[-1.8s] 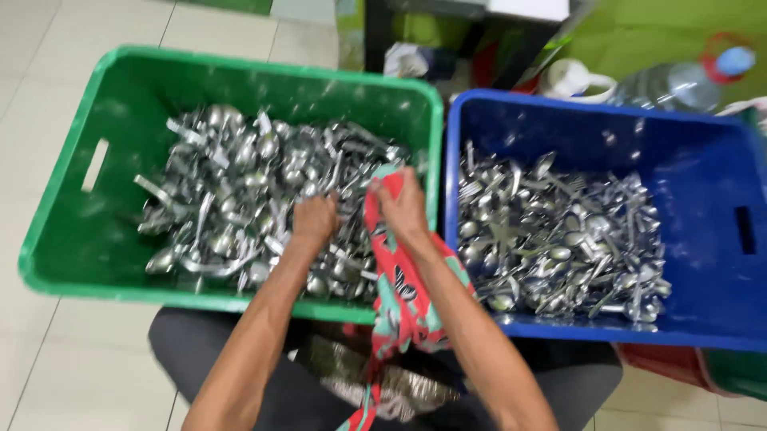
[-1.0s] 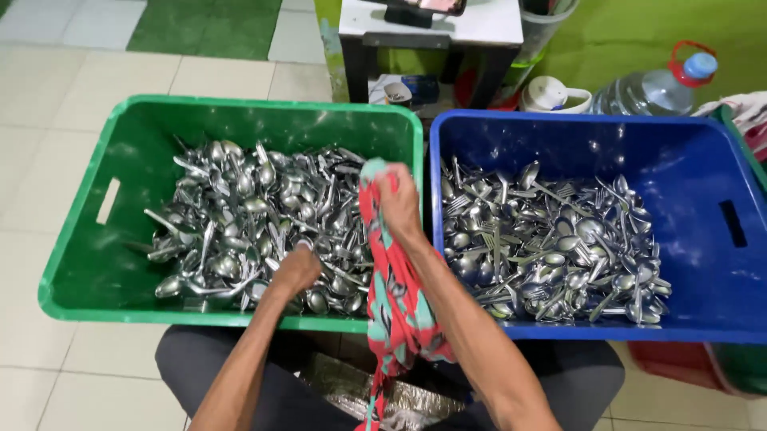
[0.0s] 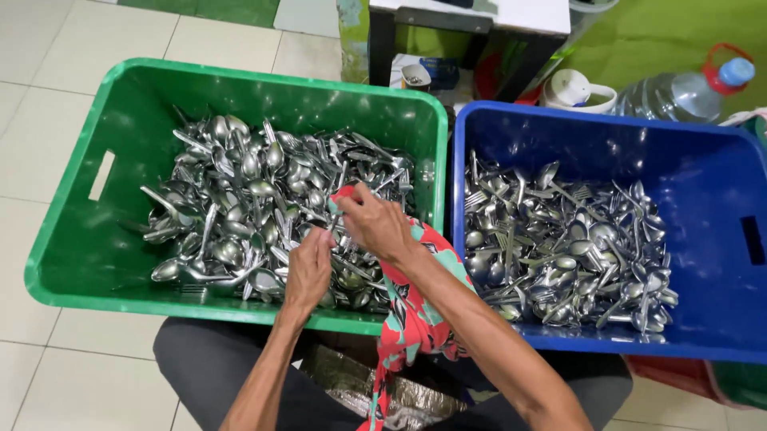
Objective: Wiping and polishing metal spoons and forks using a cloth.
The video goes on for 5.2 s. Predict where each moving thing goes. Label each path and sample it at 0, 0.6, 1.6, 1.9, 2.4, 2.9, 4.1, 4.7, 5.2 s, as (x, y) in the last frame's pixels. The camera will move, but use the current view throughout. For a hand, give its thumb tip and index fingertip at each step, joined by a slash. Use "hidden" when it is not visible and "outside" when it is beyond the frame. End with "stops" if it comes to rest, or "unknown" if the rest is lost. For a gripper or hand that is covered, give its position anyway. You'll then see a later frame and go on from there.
red and teal patterned cloth: (413, 302) (413, 298) (412, 309) (408, 299) (411, 304) (412, 303) (398, 299) (400, 303) (416, 305)
metal spoon: (333, 223) (334, 205) (335, 219) (341, 225) (351, 237) hidden (320, 215) (320, 217) (324, 201)
left hand: (325, 231)/(334, 246) (317, 228)/(330, 237) (328, 236)/(334, 243) (330, 237)/(329, 239) (330, 185)/(344, 178) (321, 174)/(350, 170) (290, 169)/(320, 182) (285, 172)/(313, 177) (297, 171)/(311, 161)
right hand: (347, 209)/(343, 204) (382, 184)/(378, 169) (350, 204)/(338, 192) (369, 186)/(371, 178) (342, 209)/(358, 219) (342, 217)/(328, 198) (339, 237)/(342, 238) (336, 243)/(338, 246) (345, 240)/(344, 223)

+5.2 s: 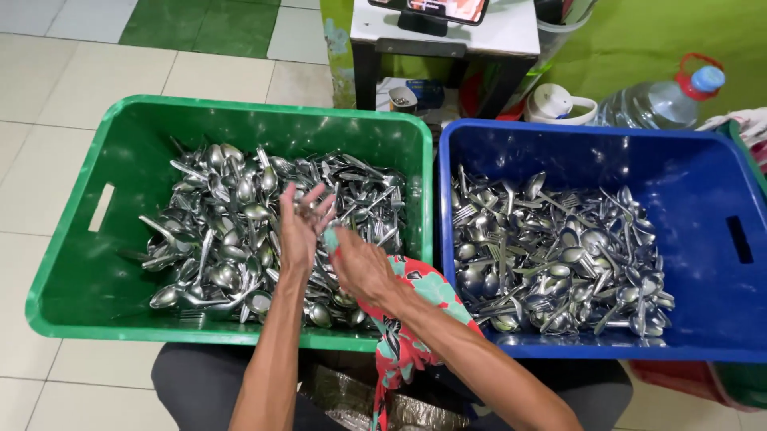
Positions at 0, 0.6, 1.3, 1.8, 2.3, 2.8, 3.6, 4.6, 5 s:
red and teal patterned cloth: (410, 321) (408, 321) (400, 304) (407, 305) (395, 320) (402, 327) (387, 326) (391, 319) (401, 315)
metal spoon: (316, 223) (340, 226) (367, 230) (380, 210) (355, 286) (307, 233) (440, 190) hidden hidden
metal spoon: hidden hidden hidden hidden hidden hidden hidden (275, 247) (318, 226)
left hand: (290, 195)/(303, 185) (342, 233)/(355, 235) (323, 206)/(346, 207) (382, 252)/(394, 249) (338, 206)/(357, 198) (278, 196)/(301, 188) (382, 135)/(382, 120) (289, 275)/(282, 270) (307, 258)/(323, 267)
right hand: (338, 259)/(337, 243) (341, 229)/(340, 206) (371, 200)/(375, 222) (400, 190)/(389, 202) (326, 260)/(339, 273) (325, 264)/(312, 239) (327, 306)/(338, 292) (345, 251)/(346, 248) (343, 222)/(340, 207)

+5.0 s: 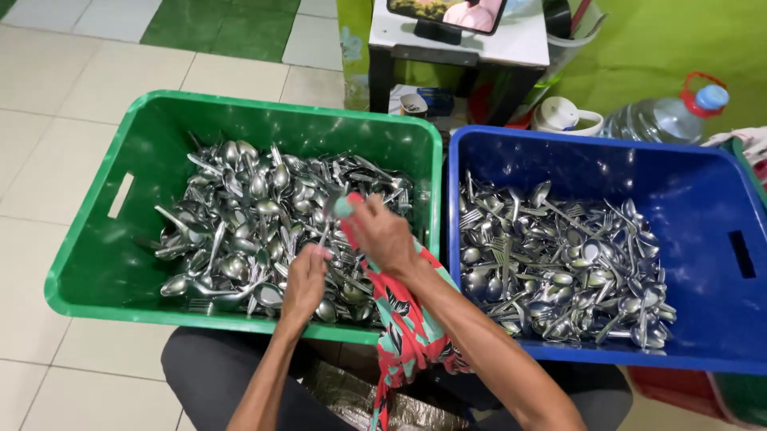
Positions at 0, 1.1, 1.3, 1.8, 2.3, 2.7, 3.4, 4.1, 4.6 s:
red and teal patterned cloth: (405, 314) (401, 308) (401, 315) (397, 317) (398, 316) (400, 328) (402, 330) (388, 320) (387, 326)
metal spoon: (327, 224) (337, 228) (332, 233) (345, 238) (359, 242) (346, 265) (302, 231) (321, 243) (325, 250)
left hand: (315, 254)/(330, 264) (322, 253)/(334, 258) (320, 252)/(334, 257) (338, 263)/(340, 266) (356, 264)/(348, 252) (322, 200)/(353, 205) (264, 197)/(289, 194) (278, 197)/(303, 220) (311, 223)/(327, 218)
right hand: (351, 220)/(349, 205) (378, 199)/(379, 185) (350, 220)/(348, 213) (352, 219)/(354, 217) (357, 224)/(365, 229) (344, 229)/(352, 241) (333, 267)/(327, 257) (329, 270)/(329, 264) (329, 266)/(340, 274)

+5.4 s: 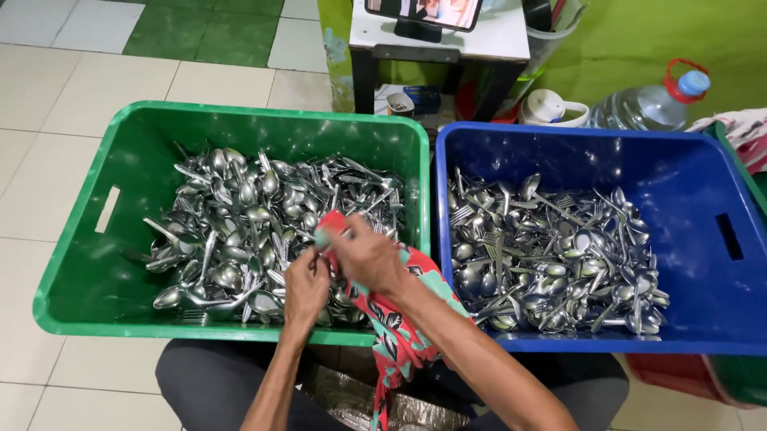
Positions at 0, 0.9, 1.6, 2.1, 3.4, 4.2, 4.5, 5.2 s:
red and teal patterned cloth: (399, 326) (399, 325) (390, 328) (391, 338) (389, 317) (382, 306) (395, 332) (391, 320)
metal spoon: (324, 248) (339, 275) (239, 231) hidden hidden hidden hidden hidden
large metal spoon: hidden hidden hidden hidden (277, 167) (335, 278) (349, 298) (323, 240)
left hand: (321, 258)/(332, 252) (302, 224)/(324, 216) (216, 221)/(240, 224) (365, 176)/(369, 165) (276, 170)/(277, 169) (306, 223)/(313, 231) (332, 232)/(333, 238) (308, 255)/(324, 257)
right hand: (333, 231)/(325, 224) (339, 225)/(341, 237) (322, 266)/(337, 282) (341, 300)/(347, 287) (355, 235)/(358, 240) (363, 232)/(356, 204) (342, 240)/(346, 222) (355, 228)/(356, 215)

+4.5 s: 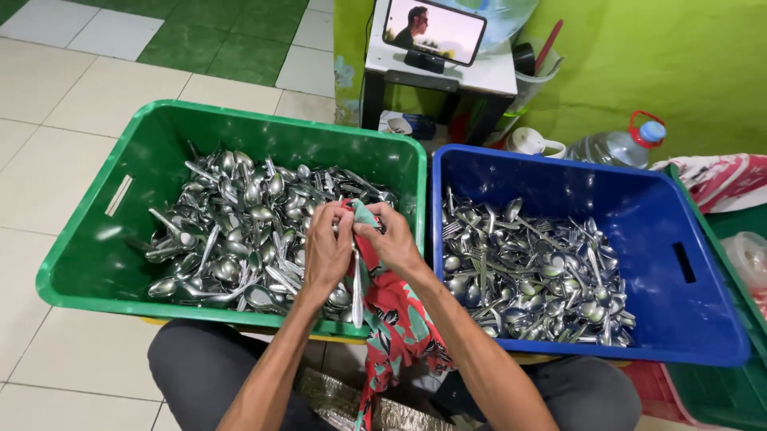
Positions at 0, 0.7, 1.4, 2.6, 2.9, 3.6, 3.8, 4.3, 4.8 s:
large metal spoon: (357, 278) (334, 227) (329, 230) (326, 238) (326, 239) (325, 229) (316, 230) (322, 229) (326, 239)
left hand: (350, 214)/(349, 221) (320, 239)/(333, 243) (320, 243)/(335, 253) (318, 250)/(333, 258) (317, 251)/(329, 257) (319, 246)/(329, 243) (313, 250)/(321, 246) (316, 252)/(326, 246) (322, 254)/(329, 249)
right hand: (355, 226)/(360, 210) (367, 217)/(368, 205) (344, 220)/(344, 211) (338, 236)/(335, 231) (332, 241)/(331, 232) (349, 218)/(334, 203) (329, 236)/(313, 230) (328, 239)/(317, 240) (335, 228)/(326, 223)

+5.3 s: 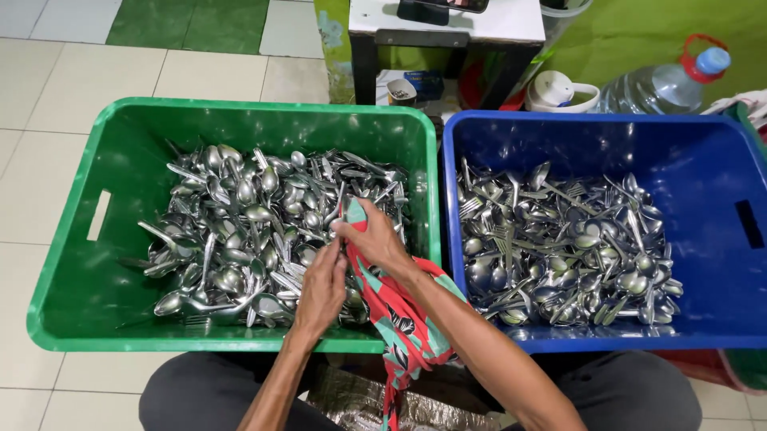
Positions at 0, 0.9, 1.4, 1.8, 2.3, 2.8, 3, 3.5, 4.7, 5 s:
red and teal patterned cloth: (401, 311) (399, 315) (398, 313) (403, 318) (410, 326) (408, 328) (405, 329) (403, 313) (410, 318) (410, 324)
large metal spoon: (340, 227) (344, 258) (339, 250) (305, 224) (307, 233) (312, 240) (279, 208) (328, 226) (315, 231) (291, 216)
left hand: (347, 266)/(346, 240) (308, 214)/(315, 226) (295, 213)/(301, 221) (281, 221)/(286, 216) (272, 220)/(287, 217) (298, 221)/(319, 236) (280, 215)/(301, 230) (321, 251)/(329, 244) (297, 228)/(311, 227) (253, 212)/(265, 208)
right hand: (338, 230)/(349, 212) (330, 251)/(336, 259) (328, 252)/(341, 263) (341, 214)/(341, 203) (340, 246)/(336, 231) (331, 267)/(329, 257) (337, 252)/(335, 237) (354, 208)/(351, 210) (332, 263)/(337, 255) (337, 288)/(357, 285)

